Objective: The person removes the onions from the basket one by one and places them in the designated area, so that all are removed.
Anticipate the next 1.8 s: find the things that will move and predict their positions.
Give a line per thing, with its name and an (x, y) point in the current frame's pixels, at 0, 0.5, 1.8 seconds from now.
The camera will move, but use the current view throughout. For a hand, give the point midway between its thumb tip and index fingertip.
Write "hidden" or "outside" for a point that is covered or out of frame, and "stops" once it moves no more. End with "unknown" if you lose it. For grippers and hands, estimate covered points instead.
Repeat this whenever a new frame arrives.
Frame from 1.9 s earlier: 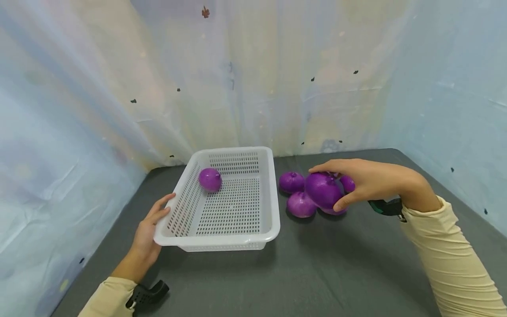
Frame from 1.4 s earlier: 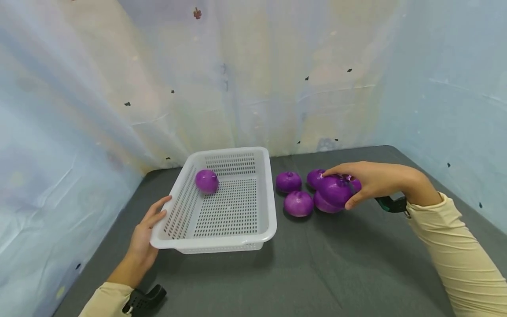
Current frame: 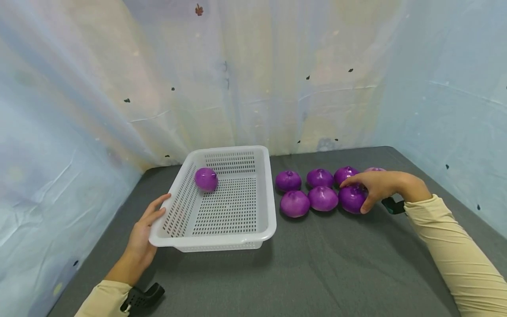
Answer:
right hand: (347, 201) (347, 202) (283, 172)

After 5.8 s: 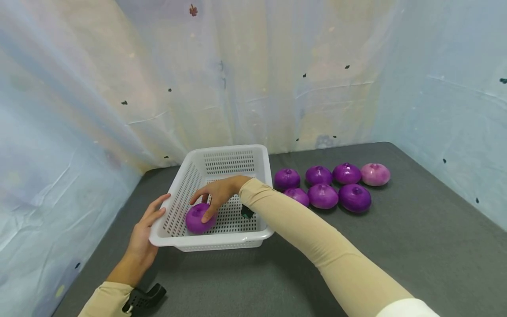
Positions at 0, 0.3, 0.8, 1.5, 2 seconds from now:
light purple onion: (200, 218) (203, 218) (199, 217) (199, 218) (188, 209)
right hand: (192, 215) (192, 220) (193, 218) (190, 220) (181, 210)

